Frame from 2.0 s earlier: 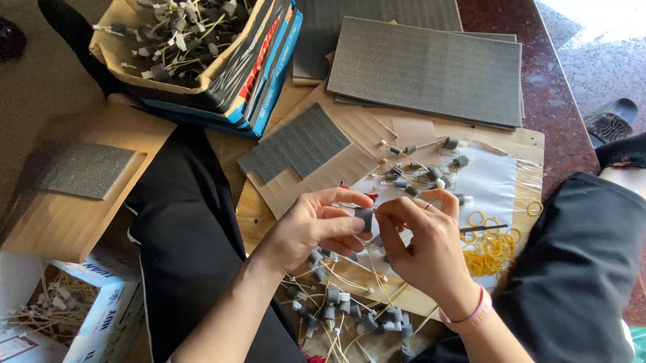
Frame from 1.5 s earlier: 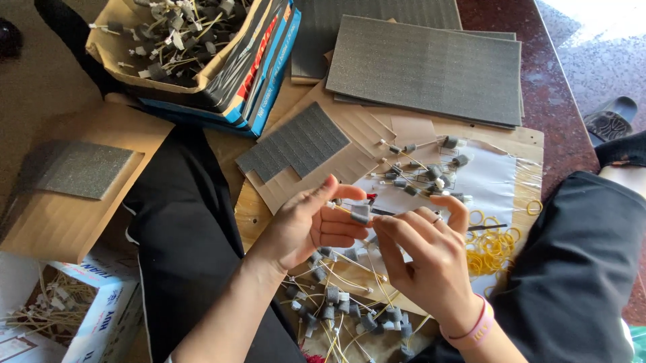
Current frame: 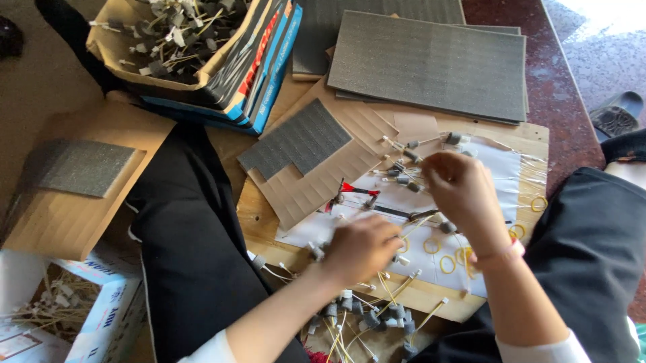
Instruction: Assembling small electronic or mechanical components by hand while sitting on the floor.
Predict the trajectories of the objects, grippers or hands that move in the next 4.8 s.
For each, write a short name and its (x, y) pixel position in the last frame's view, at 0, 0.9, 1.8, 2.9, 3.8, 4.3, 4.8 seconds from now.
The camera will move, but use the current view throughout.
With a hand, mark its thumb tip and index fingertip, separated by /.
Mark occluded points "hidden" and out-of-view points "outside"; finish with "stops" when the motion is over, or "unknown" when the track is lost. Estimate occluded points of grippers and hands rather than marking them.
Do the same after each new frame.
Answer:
thin wire with white connectors: hidden (374, 246) (348, 191) (357, 191) stops
small grey foam strip: hidden hidden hidden hidden (287, 159) (300, 195) (357, 216)
left hand: (399, 238)/(401, 232) (373, 250)/(368, 253) (300, 169)/(300, 171) (282, 166)/(291, 153) (279, 167)/(288, 154) (298, 183)/(311, 193) (350, 222)/(358, 207)
right hand: (424, 176)/(418, 168) (382, 228)/(373, 209) (360, 193)/(348, 191) (367, 199)/(360, 190) stops

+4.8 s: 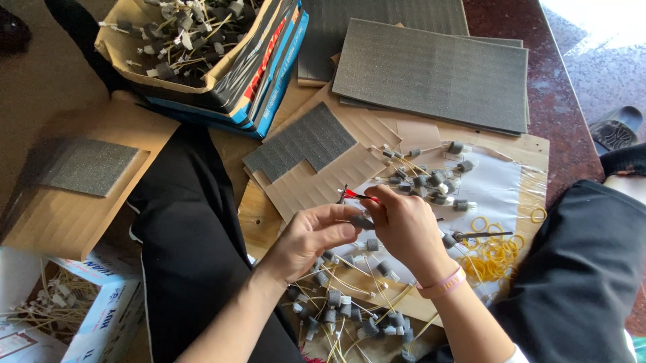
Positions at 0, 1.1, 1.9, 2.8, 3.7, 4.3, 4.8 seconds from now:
thin wire with white connectors: (360, 197) (362, 197) (361, 197) (361, 198) (359, 230) (358, 247) (367, 270)
small grey foam strip: (360, 222) (361, 206) (363, 205) (361, 209) (359, 238) (360, 247) (369, 270)
left hand: (353, 228)/(361, 213) (363, 215)/(356, 219) (360, 206)/(355, 215) (366, 194)/(359, 213) (356, 236)/(368, 220) (318, 203)/(366, 216) (367, 289)/(378, 263)
right hand: (369, 203)/(364, 193) (379, 207)/(366, 194) (379, 205)/(365, 193) (378, 208)/(364, 195) (377, 235)/(370, 231) (378, 260)/(370, 259) (385, 272)/(381, 279)

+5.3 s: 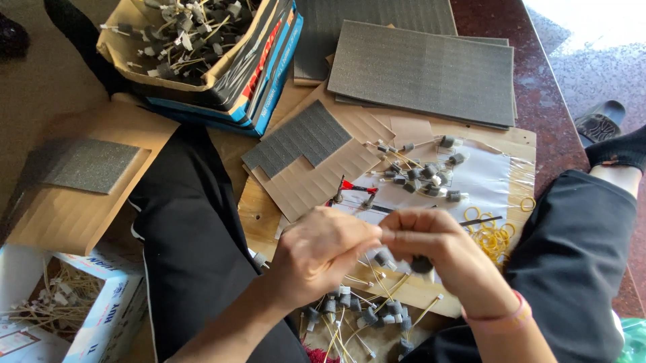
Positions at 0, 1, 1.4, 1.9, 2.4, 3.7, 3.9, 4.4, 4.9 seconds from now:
small grey foam strip: hidden hidden hidden hidden hidden (360, 227) (367, 226) (385, 221) (371, 224)
left hand: (373, 243)/(378, 233) (373, 259)/(366, 260) (324, 205)/(325, 209) (319, 167)/(319, 163) (311, 160)/(315, 149) (346, 229)/(359, 221) (387, 222)/(389, 196) (385, 228)/(381, 214) (366, 224)/(361, 220)
right hand: (387, 240)/(383, 247) (384, 211)/(377, 200) (381, 203)/(360, 180) (372, 198)/(360, 187) (378, 205)/(362, 174) (377, 204)/(364, 169) (364, 215)/(365, 185) (382, 219)/(379, 151) (375, 204)/(369, 159)

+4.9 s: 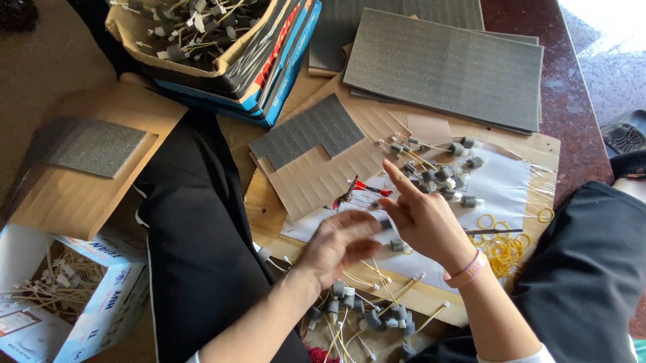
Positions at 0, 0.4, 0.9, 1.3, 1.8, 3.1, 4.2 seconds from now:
thin wire with white connectors: hidden (370, 188) (371, 188) (373, 195) (381, 211) (410, 326) hidden
small grey foam strip: (382, 225) (371, 200) (373, 199) (375, 198) (381, 212) (407, 329) hidden
left hand: (376, 225)/(371, 219) (363, 201)/(356, 204) (368, 193)/(360, 200) (363, 192)/(366, 213) (357, 180)/(378, 199) (407, 358)/(432, 342) (376, 269)/(379, 258)
right hand: (387, 204)/(385, 157) (389, 204)/(381, 177) (391, 205)/(382, 177) (392, 199)/(380, 189) (400, 216)/(392, 217) (421, 315)/(417, 327) (461, 247)/(462, 245)

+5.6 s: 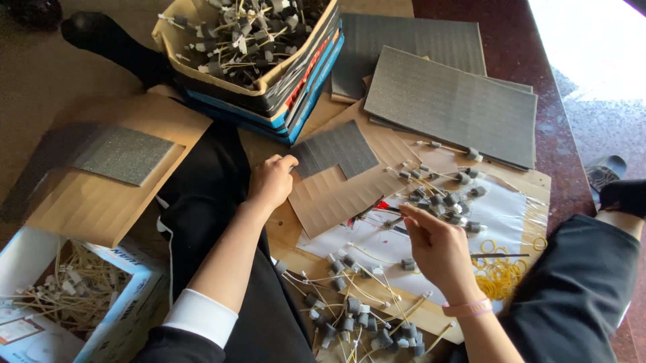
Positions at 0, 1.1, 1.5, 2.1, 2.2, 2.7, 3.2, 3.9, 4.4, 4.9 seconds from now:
thin wire with white connectors: (396, 209) (391, 210) (390, 210) (386, 209) (386, 208) (409, 210) (407, 244) (416, 266) (415, 280) (425, 283)
small grey foam strip: hidden (372, 236) (381, 222) (386, 215) (385, 214) (412, 210) (410, 245) (418, 266) (416, 280) hidden
left hand: (284, 174)/(297, 166) (365, 234)/(361, 225) (379, 224)/(370, 219) (383, 210)/(372, 213) (385, 209)/(372, 213) (371, 187)/(401, 212) (417, 258)/(407, 228) (414, 285)/(425, 243) (425, 297)/(435, 278) (426, 282)/(442, 284)
right hand: (412, 224)/(401, 208) (407, 227)/(398, 206) (406, 227)/(398, 206) (407, 225)/(397, 204) (406, 226)/(397, 205) (426, 231)/(418, 231) (427, 263)/(423, 254) (429, 280)/(424, 275) (423, 283)/(413, 280) (423, 284)/(422, 300)

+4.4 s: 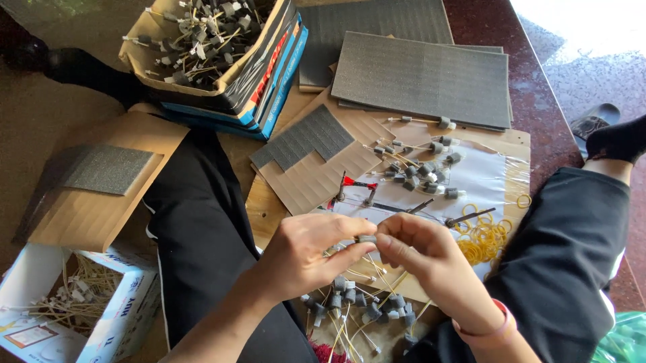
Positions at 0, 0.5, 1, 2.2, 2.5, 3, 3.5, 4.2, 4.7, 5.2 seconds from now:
small grey foam strip: hidden hidden hidden hidden hidden hidden (300, 185) (359, 194) stops
left hand: (368, 250)/(371, 230) (372, 237)/(384, 236) (329, 224)/(331, 225) (297, 168)/(291, 152) (279, 157)/(289, 153) (279, 160)/(290, 156) (293, 180)/(305, 186) (360, 197)/(343, 176) (359, 193)/(342, 173) (365, 193)/(330, 177)
right hand: (382, 243)/(375, 243) (381, 244)/(382, 259) (413, 170)/(403, 152) (368, 196)/(365, 183) (368, 196)/(364, 185) (368, 196)/(363, 186) (367, 198)/(363, 188) (372, 196)/(369, 183) (373, 196)/(370, 185) (377, 194)/(373, 187)

